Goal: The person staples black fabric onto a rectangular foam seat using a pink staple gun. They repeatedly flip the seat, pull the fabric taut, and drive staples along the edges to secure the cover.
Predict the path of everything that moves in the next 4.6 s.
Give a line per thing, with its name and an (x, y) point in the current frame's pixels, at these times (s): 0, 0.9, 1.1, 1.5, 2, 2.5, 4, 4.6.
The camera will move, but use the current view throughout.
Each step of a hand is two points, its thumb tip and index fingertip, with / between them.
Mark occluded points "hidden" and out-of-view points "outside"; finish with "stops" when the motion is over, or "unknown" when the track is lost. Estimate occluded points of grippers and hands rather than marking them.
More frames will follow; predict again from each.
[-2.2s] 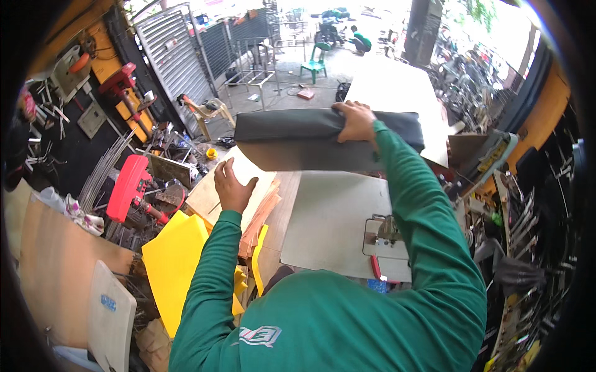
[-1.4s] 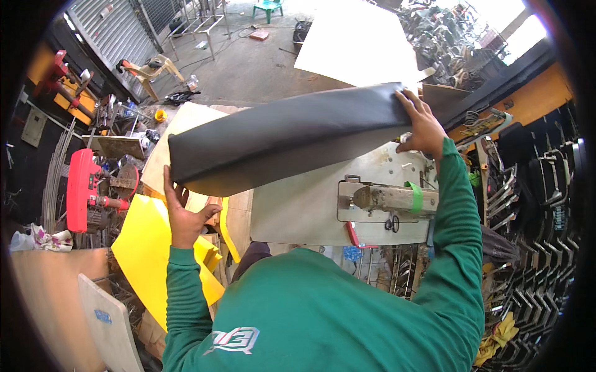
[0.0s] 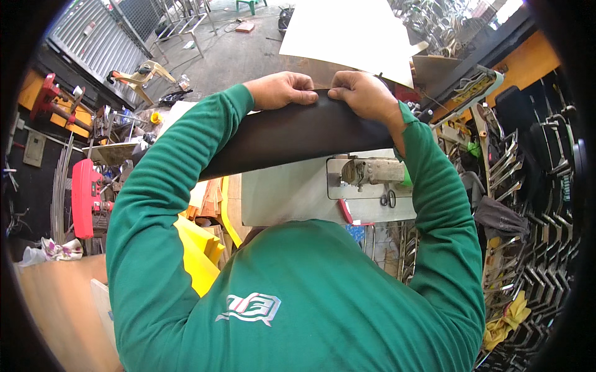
black upholstered seat with plywood base: (293, 133) (297, 154) (303, 153) (301, 141) (302, 142) (306, 145) (277, 129) (264, 145)
pink staple gun: (346, 213) (346, 213) (346, 213) (346, 213) (346, 213) (346, 213) (315, 205) (318, 203)
left hand: (318, 98)/(310, 105) (389, 115)/(378, 112) (390, 111)/(381, 116) (390, 107)/(380, 112) (384, 99)/(380, 105) (385, 104)/(383, 114) (322, 199)/(329, 192) (335, 231)/(336, 227)
right hand: (330, 94)/(336, 91) (387, 100)/(380, 103) (390, 106)/(380, 105) (390, 100)/(383, 102) (384, 95)/(378, 93) (364, 176)/(358, 171) (307, 212)/(316, 214) (313, 218)/(317, 214)

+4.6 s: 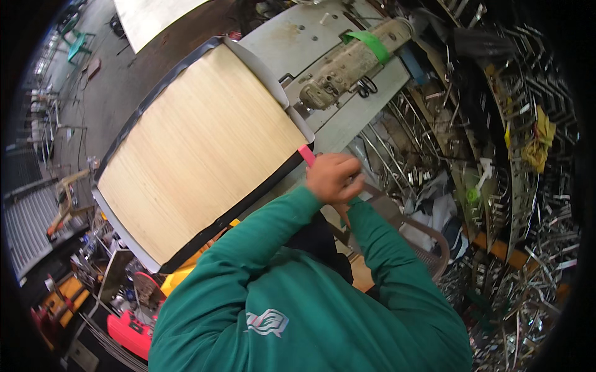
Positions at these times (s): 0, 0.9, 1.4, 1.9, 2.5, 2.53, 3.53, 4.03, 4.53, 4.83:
black upholstered seat with plywood base: (200, 153) (192, 146) (192, 140) (190, 137) (195, 126) (196, 127) (197, 147) (195, 143) (190, 134) (191, 137)
pink staple gun: (308, 156) (325, 145) (325, 145) (312, 148) (293, 154) (290, 152) (281, 167) (308, 136) (298, 161) (264, 190)
left hand: (353, 174)/(350, 169) (281, 156)/(268, 152) (272, 146)/(259, 148) (270, 146)/(264, 130) (263, 145)/(252, 107) (263, 145)/(252, 107) (257, 185)/(242, 175) (248, 176)/(238, 178) (243, 166)/(225, 120) (244, 167)/(226, 121)
right hand: (315, 173)/(314, 165) (285, 143)/(278, 137) (279, 137)/(280, 132) (276, 136)/(276, 129) (296, 167)/(303, 163) (293, 166)/(301, 162) (285, 174)/(284, 160) (255, 168)/(255, 163) (288, 170)/(290, 154) (267, 192)/(269, 179)

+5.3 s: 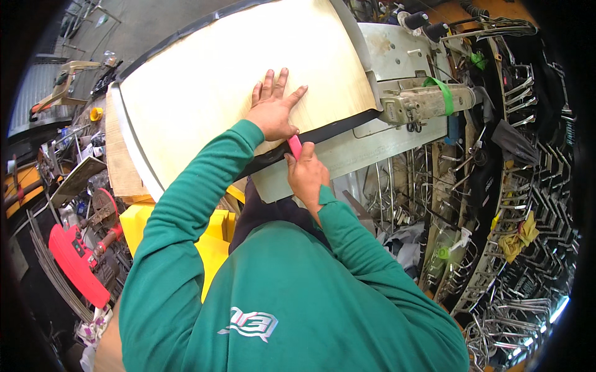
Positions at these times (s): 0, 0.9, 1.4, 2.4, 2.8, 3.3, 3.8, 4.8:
black upholstered seat with plywood base: (244, 82) (247, 106) (247, 95) (233, 74) (237, 100) (246, 126) (239, 127) (241, 120)
pink staple gun: (295, 148) (331, 161) (347, 144) stops
black-handled scissors: (413, 126) (413, 126) (413, 126) (386, 131) (365, 165) (297, 179) stops
left hand: (303, 128)/(311, 87) (366, 207)/(360, 200) (263, 169)/(256, 152) (185, 184)/(196, 168) (213, 200)/(220, 189) (277, 207)/(276, 208) (259, 174)/(253, 165) (258, 170)/(251, 158)
right hand: (287, 155)/(303, 151) (322, 167)/(332, 159) (301, 162)/(303, 152) (383, 105)/(389, 101) (356, 150)/(351, 150) (296, 176)/(304, 173) (303, 177)/(313, 176) (296, 180)/(305, 179)

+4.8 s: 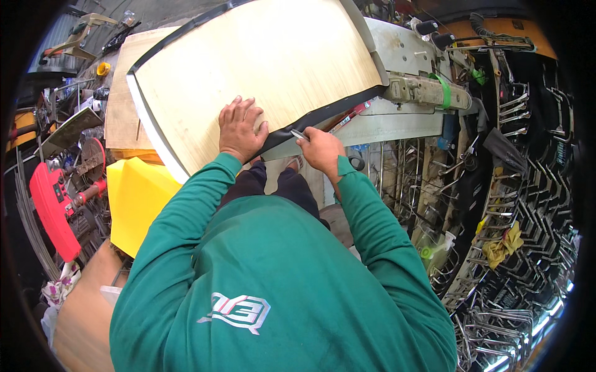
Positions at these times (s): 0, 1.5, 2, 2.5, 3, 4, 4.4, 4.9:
black upholstered seat with plywood base: (256, 76) (256, 71) (256, 74) (257, 76) (262, 72) (263, 69) (269, 65) (277, 69)
black-handled scissors: (303, 137) (301, 129) (299, 128) (301, 130) (303, 135) (368, 129) (387, 128) (381, 111)
left hand: (264, 123)/(260, 110) (270, 120)/(262, 89) unknown
right hand: (299, 140)/(307, 141) (299, 131)/(307, 133) (300, 130)/(308, 133) (296, 133)/(301, 135) (298, 136)/(304, 140) outside (351, 138)/(350, 132) (292, 129)/(288, 119)

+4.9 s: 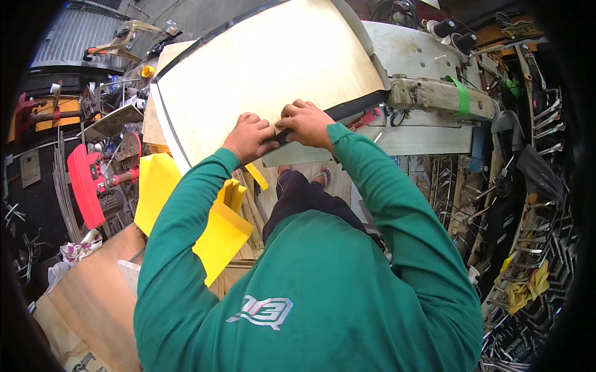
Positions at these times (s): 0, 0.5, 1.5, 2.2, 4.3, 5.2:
black upholstered seat with plywood base: (268, 79) (264, 82) (274, 75) (240, 86) (326, 93) (257, 70)
pink staple gun: (363, 120) (363, 120) (283, 147) (310, 150) (373, 123) (373, 123)
left hand: (277, 143)/(270, 136) (277, 140)/(273, 132) (273, 132)/(279, 86) (328, 167)/(327, 163) (231, 181)/(226, 143) (248, 157)/(252, 92)
right hand: (288, 136)/(284, 127) (284, 135)/(287, 129) (284, 161)/(293, 154) (308, 168)/(311, 156) (284, 247)/(266, 201) outside

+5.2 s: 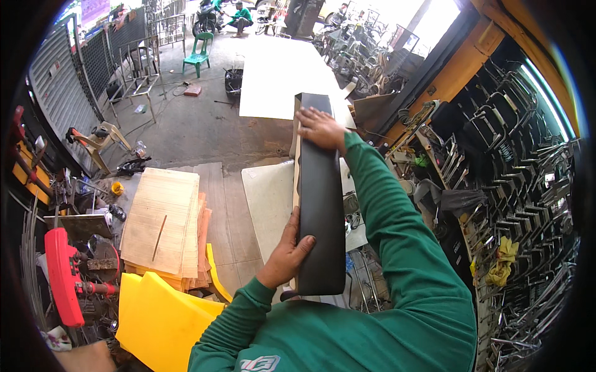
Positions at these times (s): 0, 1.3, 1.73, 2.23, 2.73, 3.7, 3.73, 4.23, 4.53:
black upholstered seat with plywood base: (319, 193) (254, 228) (258, 229) (252, 230) (262, 230) (262, 225) (263, 225) (285, 245) (302, 249)
left hand: (313, 238)/(298, 209) (196, 239)/(209, 243) (201, 237)/(207, 242) (212, 279)/(225, 281) (205, 281)/(216, 279) (205, 244)/(216, 243) (203, 246)/(215, 244) (214, 290)/(228, 284) (240, 303)/(250, 290)
right hand: (297, 130)/(298, 112) (312, 243)/(306, 243) (314, 245)/(304, 249) (335, 249)/(328, 260) (326, 203)/(327, 211) (329, 229)/(317, 236) (330, 232)/(317, 238) (350, 255)/(339, 242) (369, 250)/(356, 228)

